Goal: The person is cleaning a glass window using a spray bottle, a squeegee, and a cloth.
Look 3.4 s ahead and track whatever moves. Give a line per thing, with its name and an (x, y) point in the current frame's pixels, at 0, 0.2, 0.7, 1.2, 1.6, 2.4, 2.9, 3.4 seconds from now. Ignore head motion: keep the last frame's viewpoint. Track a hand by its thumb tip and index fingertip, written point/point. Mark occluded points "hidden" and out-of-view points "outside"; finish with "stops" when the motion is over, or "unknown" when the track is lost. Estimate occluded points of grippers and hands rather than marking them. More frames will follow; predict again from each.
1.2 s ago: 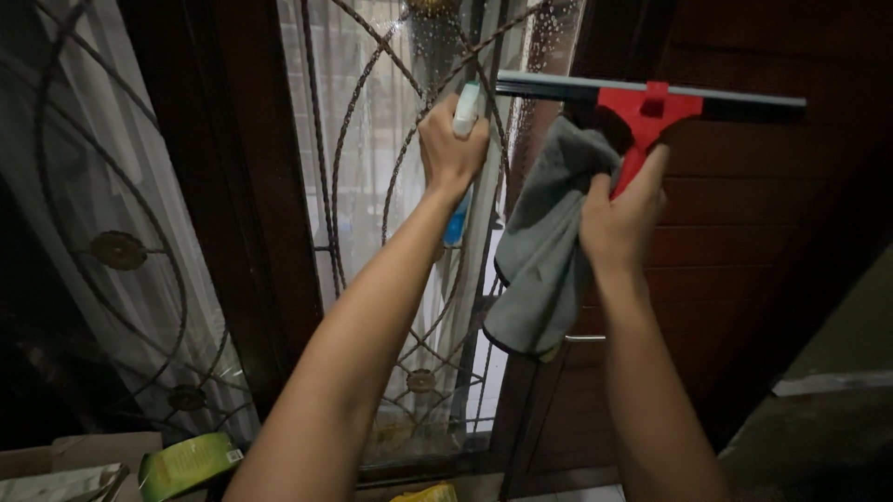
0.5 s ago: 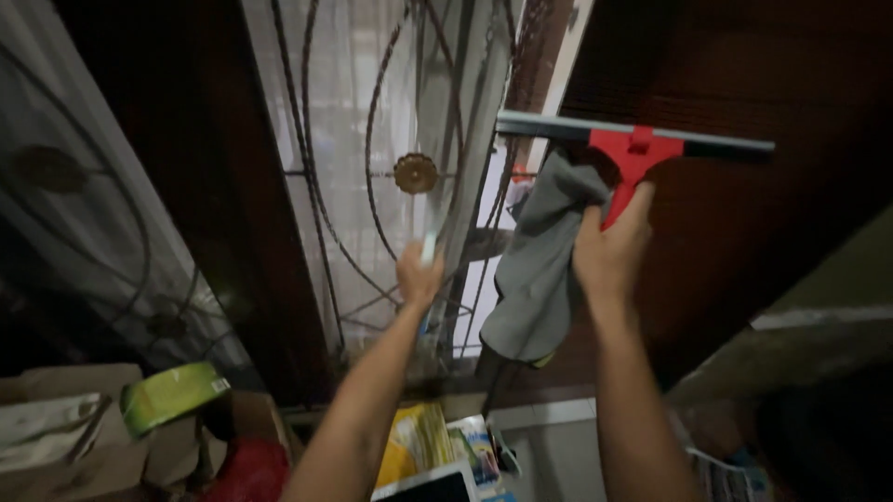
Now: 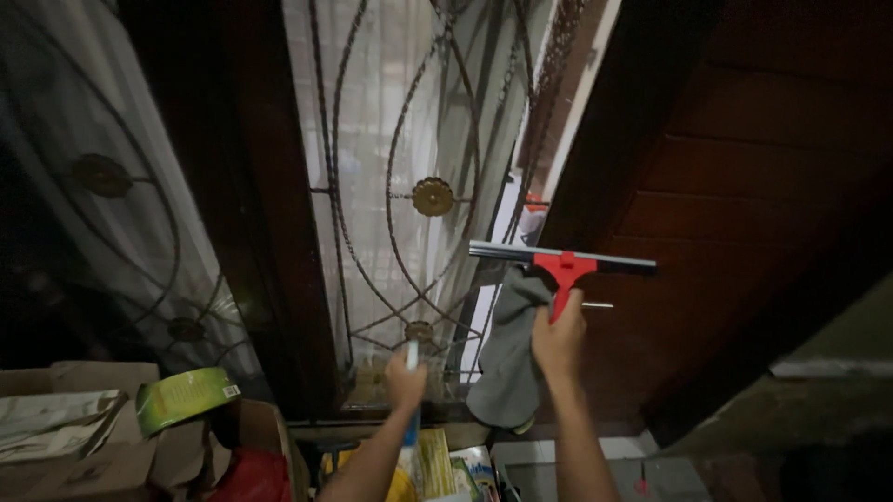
spray bottle with blue liquid: (412, 395) (415, 312) (434, 114) (443, 142) (437, 204) (406, 359) (429, 161) (494, 92)
red squeegee: (565, 269) (558, 245) (590, 165) (593, 179) (579, 211) (516, 306) (557, 199) (623, 164)
gray cloth: (509, 353) (500, 333) (509, 275) (518, 291) (515, 317) (469, 398) (490, 308) (526, 293)
left hand: (420, 361)/(407, 348) (428, 283)/(413, 267) (462, 66)/(452, 68) (467, 94)/(454, 91) (453, 169)/(444, 161) (416, 326)/(404, 312) (451, 118)/(440, 107) (531, 30)/(513, 23)
right hand: (545, 303)/(561, 290) (538, 283)/(551, 270) (557, 213)/(577, 192) (563, 225)/(582, 202) (553, 257)/(573, 235) (500, 343)/(511, 322) (529, 247)/(557, 211) (582, 221)/(613, 191)

